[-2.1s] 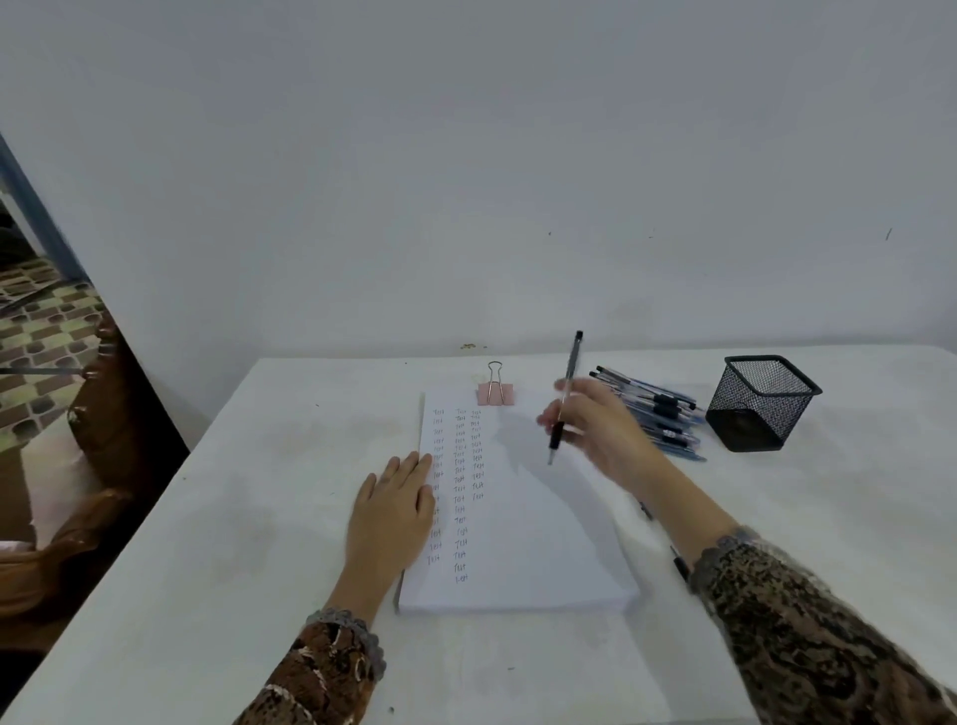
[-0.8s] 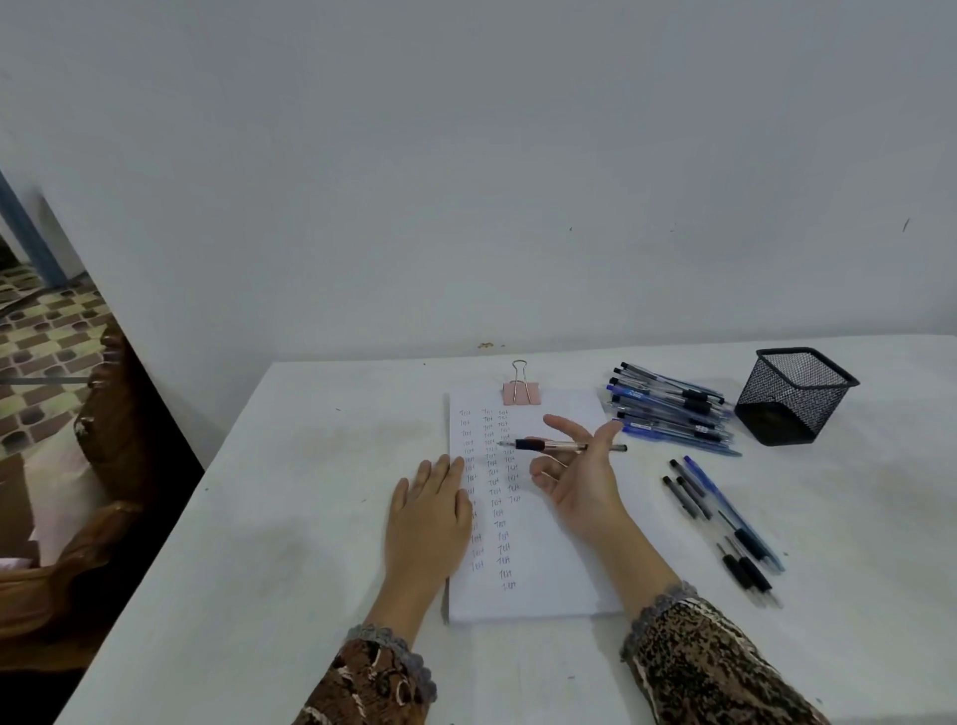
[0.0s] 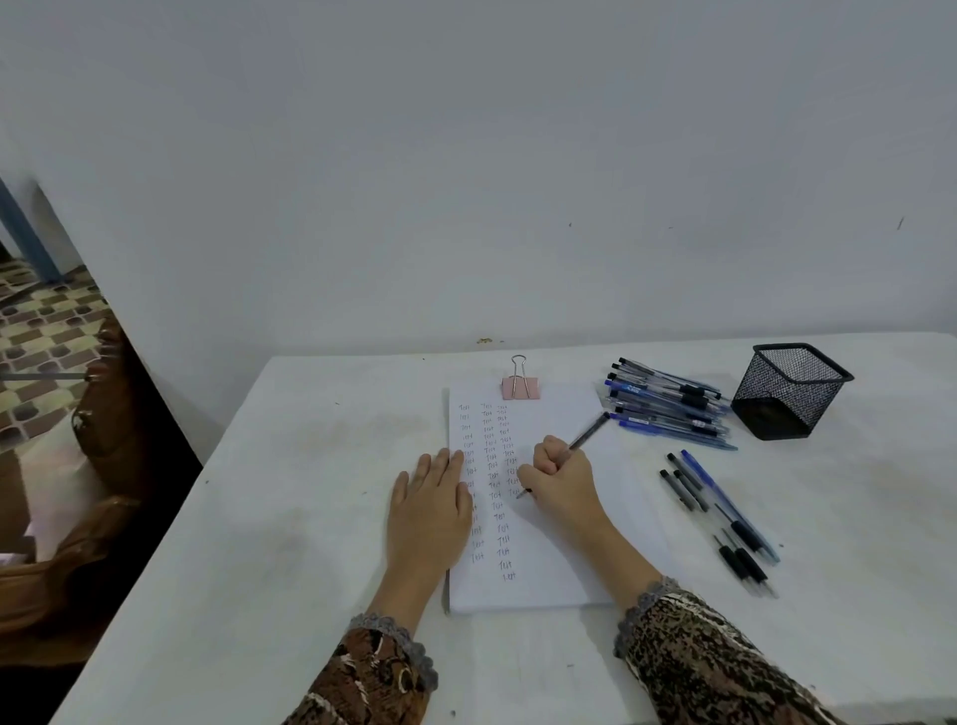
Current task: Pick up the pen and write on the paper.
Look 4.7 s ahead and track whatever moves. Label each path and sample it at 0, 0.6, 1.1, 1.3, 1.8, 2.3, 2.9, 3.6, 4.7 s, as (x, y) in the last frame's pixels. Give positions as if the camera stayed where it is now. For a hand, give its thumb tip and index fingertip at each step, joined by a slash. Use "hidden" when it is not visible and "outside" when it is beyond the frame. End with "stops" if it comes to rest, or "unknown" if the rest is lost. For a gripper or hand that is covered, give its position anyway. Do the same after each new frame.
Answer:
clear pen with black grip: (565, 454) (557, 457) (558, 457) (559, 454) (565, 453) (577, 457) (577, 462) (752, 511) (745, 510)
slim blue ballpoint pen: (677, 433) (677, 433) (677, 433) (677, 433) (677, 433) (677, 433) (677, 433) (677, 433) (609, 435)
right hand: (521, 477)/(555, 475) (521, 476)/(548, 477) (523, 474)/(550, 477) (525, 475)/(551, 477) (529, 472)/(554, 472) (576, 425)/(557, 424) (561, 433)/(550, 434) (718, 468)/(735, 480) (666, 400)/(624, 436)

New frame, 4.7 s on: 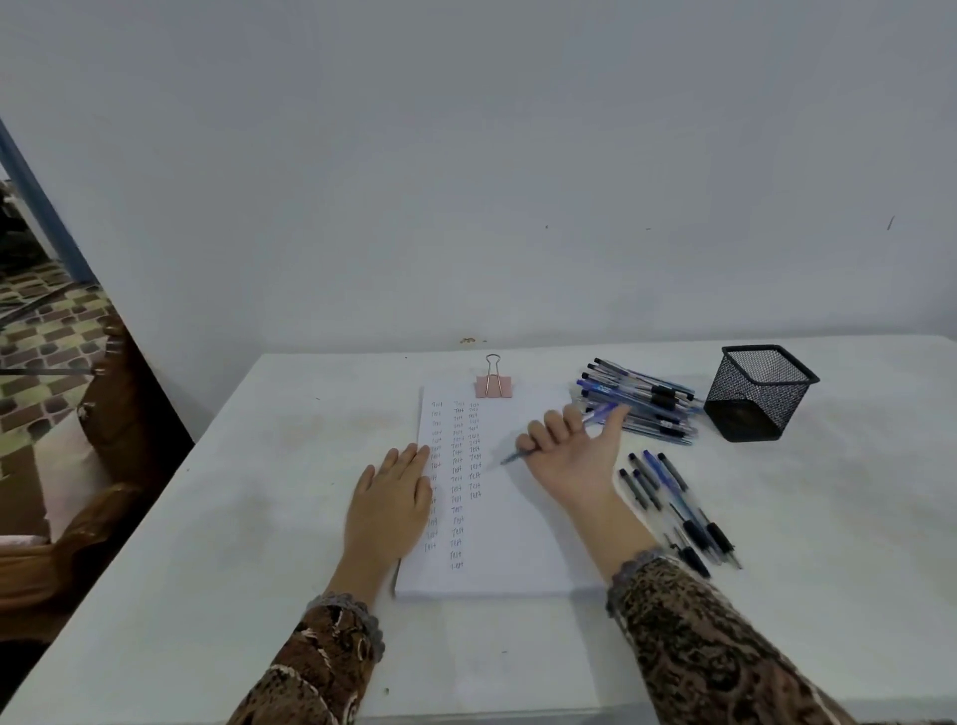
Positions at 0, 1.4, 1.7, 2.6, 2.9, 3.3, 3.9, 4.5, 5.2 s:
slim blue ballpoint pen: (561, 432) (514, 459) (510, 459) (517, 458) (514, 459) (543, 447) (524, 454) (705, 497) hidden
right hand: (623, 400)/(577, 434) (487, 478)/(510, 473) (482, 480)/(506, 477) (490, 474)/(513, 474) (490, 476)/(513, 474) (563, 419)/(537, 434) (537, 426)/(521, 428) (693, 465)/(707, 487) (620, 425)/(618, 420)

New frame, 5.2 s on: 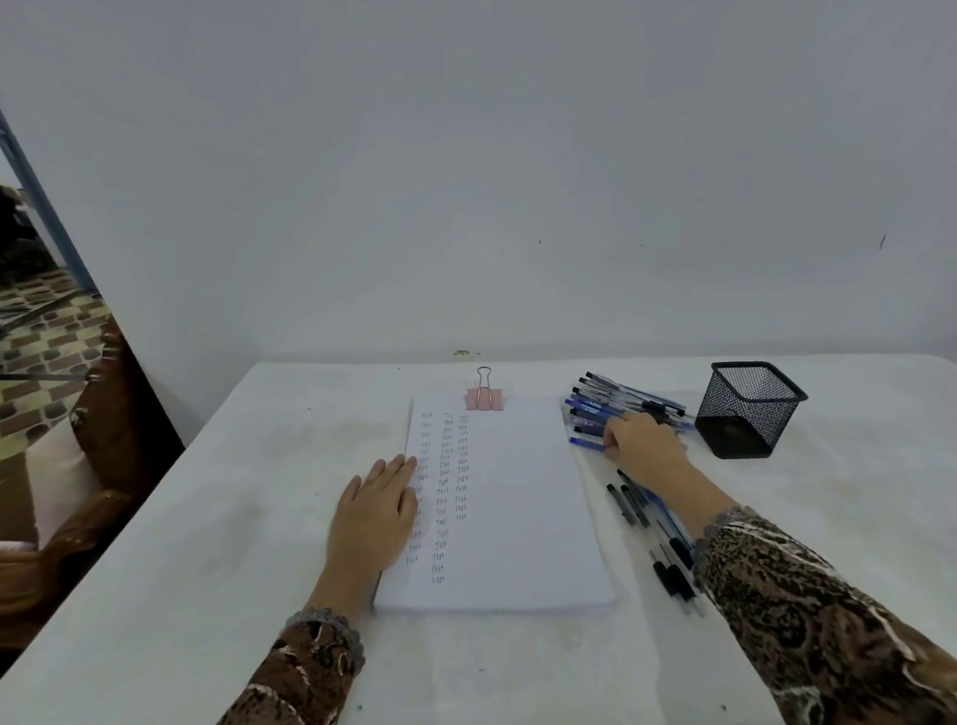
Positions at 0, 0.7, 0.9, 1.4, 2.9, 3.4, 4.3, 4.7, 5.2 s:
translucent blue click pen: (619, 451) (609, 401) (561, 414) (516, 486) (495, 481) (496, 482) (508, 478) (509, 469) (515, 459)
right hand: (609, 439)/(608, 435) (593, 390)/(591, 388) (575, 376)/(559, 390) (571, 454)/(553, 486) (469, 503)/(491, 499) (470, 501)/(494, 499) (483, 492)/(504, 494) (525, 436)/(503, 451) (525, 432)/(504, 448)

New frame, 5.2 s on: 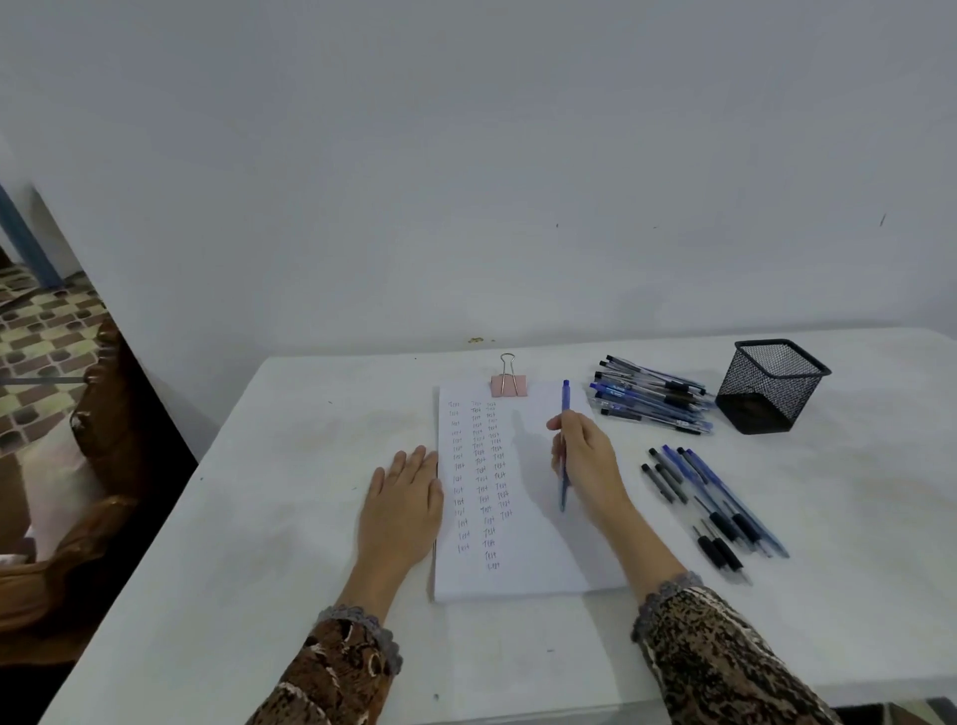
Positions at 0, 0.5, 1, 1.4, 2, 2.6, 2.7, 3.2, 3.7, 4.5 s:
translucent blue click pen: (565, 444) (703, 489) stops
gel pen with patterned barrel: hidden hidden hidden (656, 398) (615, 428) (572, 447) (570, 450) (569, 451) (587, 419) (550, 460)
clear pen cap: hidden hidden hidden hidden (578, 416) (525, 437) (522, 442) (530, 444) (511, 439) (511, 439)
right hand: (564, 416)/(545, 433) (676, 473)/(688, 472) (643, 413)/(638, 402) (644, 404)/(632, 389) (592, 411)/(590, 416) (537, 433)/(528, 429) (534, 436)/(525, 435) (536, 453)/(558, 443) (550, 417)/(561, 422) (514, 483)/(530, 472)

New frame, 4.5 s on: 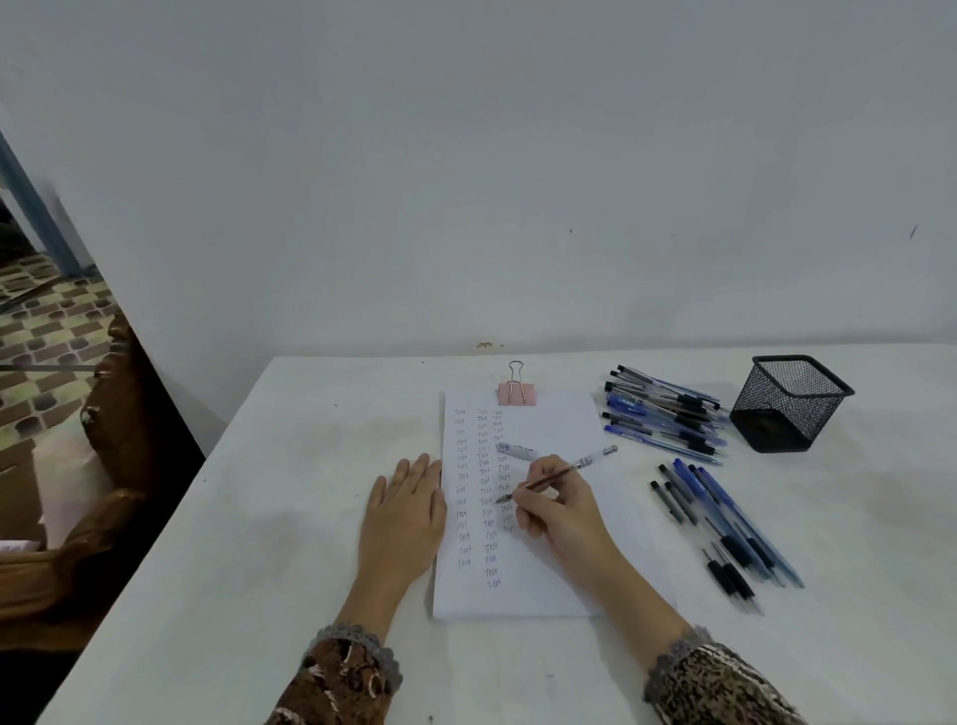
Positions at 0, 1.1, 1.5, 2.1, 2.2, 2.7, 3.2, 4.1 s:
gel pen with patterned barrel: (556, 475) (560, 494) (561, 493) (574, 491) (597, 483) (612, 445) (610, 456) (564, 456)
left hand: (435, 483)/(433, 448) (434, 485)/(432, 449) (434, 484)/(432, 449) (435, 485)/(435, 449) (429, 479)/(432, 446) (521, 454)/(517, 458) (528, 468)/(533, 458) (492, 456)/(515, 448)
right hand: (518, 498)/(534, 488) (519, 517)/(550, 516) (523, 516)/(553, 516) (534, 509)/(565, 506) (549, 487)/(587, 493) (575, 437)/(599, 434) (571, 461)/(616, 467) (561, 443)/(567, 445)

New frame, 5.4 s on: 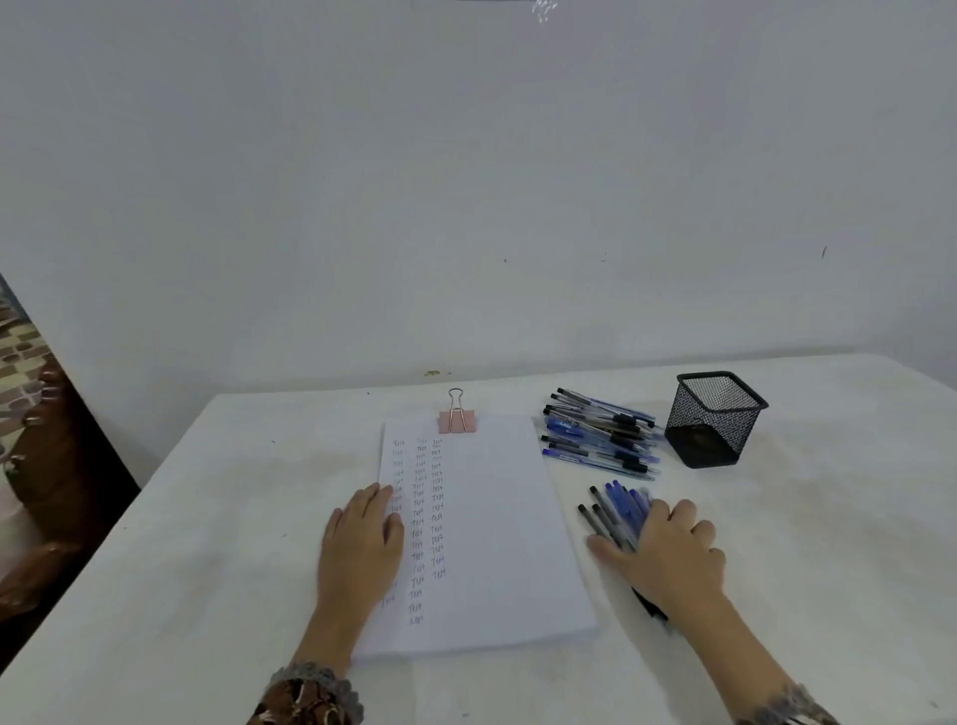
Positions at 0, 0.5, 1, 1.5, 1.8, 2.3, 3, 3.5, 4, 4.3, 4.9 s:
translucent blue click pen: (597, 465) (597, 465) (598, 456) (544, 402) (490, 480) (489, 514) (491, 533) (472, 538) (476, 533) stops
right hand: (587, 530)/(654, 514) (594, 460)/(593, 461) (600, 451)/(602, 454) (540, 399)/(522, 394) (517, 422)/(494, 461) (539, 460)/(519, 496) (449, 548)/(483, 542) (443, 561)/(467, 559) (448, 555)/(472, 557) (452, 554)/(474, 557) (458, 551)/(479, 555)

